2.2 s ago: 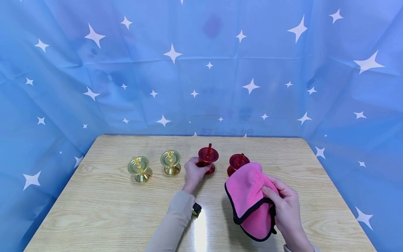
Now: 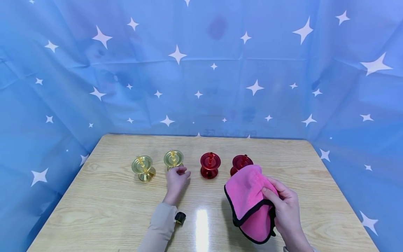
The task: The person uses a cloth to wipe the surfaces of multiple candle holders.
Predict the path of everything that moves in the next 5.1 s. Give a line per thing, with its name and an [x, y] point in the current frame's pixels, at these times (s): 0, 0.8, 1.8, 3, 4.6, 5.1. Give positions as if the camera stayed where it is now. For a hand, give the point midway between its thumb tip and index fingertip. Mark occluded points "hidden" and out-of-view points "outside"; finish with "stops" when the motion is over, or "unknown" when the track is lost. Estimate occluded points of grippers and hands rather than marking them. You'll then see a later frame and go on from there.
gold candle holder: [174, 161] [174, 161] [175, 161] [185, 159] [205, 166] [210, 169]
pink cloth with black trim: [251, 202] [250, 203] [251, 203] [248, 203] [232, 184] [236, 185]
left hand: [193, 172] [177, 166] [180, 167] [190, 166] [208, 172] [214, 174]
right hand: [266, 183] [265, 184] [266, 183] [263, 183] [251, 160] [251, 159]

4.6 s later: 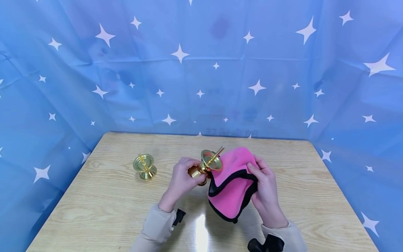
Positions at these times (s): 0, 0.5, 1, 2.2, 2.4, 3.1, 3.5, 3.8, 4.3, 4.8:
gold candle holder: [207, 165] [211, 168] [213, 167] [220, 168] [221, 167] stops
pink cloth with black trim: [234, 183] [237, 184] [237, 184] [235, 182] [236, 182] [238, 183] [239, 183] [239, 183] [238, 184] [242, 181]
left hand: [209, 171] [215, 173] [215, 171] [220, 170] stops
right hand: [253, 160] [253, 158] [241, 165] [244, 163] [246, 162] [249, 160] [251, 162] [248, 165] [249, 163] [254, 160]

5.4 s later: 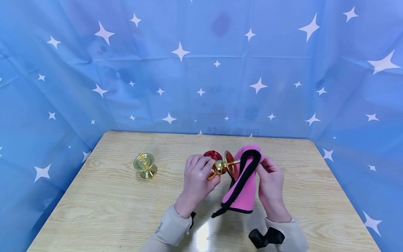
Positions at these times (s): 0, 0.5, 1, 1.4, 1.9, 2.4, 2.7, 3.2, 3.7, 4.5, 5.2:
gold candle holder: [222, 167] [223, 168] [223, 168] [222, 170] [221, 168] [221, 169] [223, 168] [222, 170] [222, 172] [220, 168] [226, 177]
pink cloth with black trim: [243, 180] [250, 177] [241, 180] [241, 173] [238, 175] [239, 169] [238, 165] [241, 174] [240, 168] [244, 191] [248, 178]
left hand: [221, 168] [224, 171] [223, 171] [222, 171] [222, 170] [222, 170] [224, 171] [223, 171] [226, 175] [222, 171] [232, 182]
right hand: [259, 160] [267, 160] [246, 170] [249, 173] [237, 176] [243, 170] [243, 172] [241, 180] [245, 175] [253, 182] [252, 172]

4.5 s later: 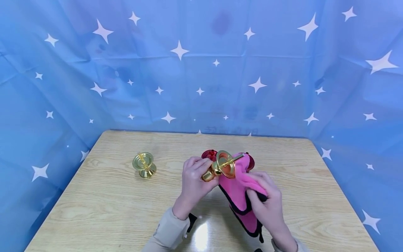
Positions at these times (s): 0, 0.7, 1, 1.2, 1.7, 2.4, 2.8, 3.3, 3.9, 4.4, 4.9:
gold candle holder: [219, 167] [225, 176] [222, 169] [220, 166] [221, 167] [219, 168] [229, 181] [225, 176] [225, 171] [225, 176] [221, 169]
pink cloth with black trim: [243, 190] [247, 177] [244, 185] [243, 188] [241, 196] [239, 188] [243, 170] [246, 177] [242, 181] [246, 178] [243, 184]
left hand: [222, 170] [231, 181] [227, 175] [225, 172] [223, 170] [220, 171] [231, 183] [228, 180] [228, 173] [228, 180] [227, 174]
right hand: [252, 181] [251, 170] [252, 177] [251, 181] [249, 179] [242, 179] [249, 171] [248, 174] [244, 178] [249, 170] [249, 169]

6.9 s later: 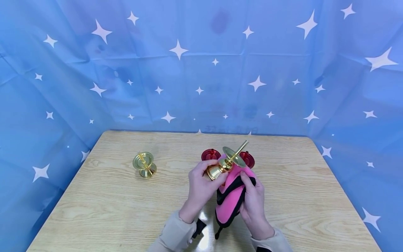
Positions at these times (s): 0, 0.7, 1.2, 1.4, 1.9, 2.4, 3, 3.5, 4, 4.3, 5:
pink cloth with black trim: [232, 191] [231, 194] [232, 194] [234, 193] [234, 190] [233, 189] [237, 182] [235, 182] [230, 181] [228, 181] [236, 182]
left hand: [228, 168] [229, 170] [229, 173] [230, 175] [226, 171] [227, 171] [223, 170] [221, 169] [224, 176] [225, 175] [222, 170]
right hand: [246, 167] [244, 168] [245, 169] [247, 169] [249, 167] [248, 167] [244, 175] [246, 174] [242, 163] [240, 162] [238, 172]

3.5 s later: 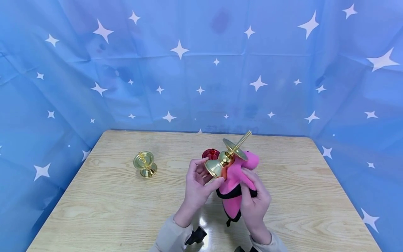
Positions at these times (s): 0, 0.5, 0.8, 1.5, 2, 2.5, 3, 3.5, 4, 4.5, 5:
gold candle holder: [226, 158] [233, 167] [233, 166] [226, 159] [227, 158] [225, 157] [229, 162] [228, 160] [224, 158] [229, 162] [230, 164]
pink cloth with black trim: [236, 182] [230, 181] [229, 181] [236, 182] [240, 176] [235, 182] [228, 191] [231, 191] [234, 189] [229, 188] [228, 180]
right hand: [246, 174] [243, 163] [241, 162] [238, 172] [231, 174] [238, 175] [238, 170] [242, 167] [243, 171] [244, 166] [241, 161]

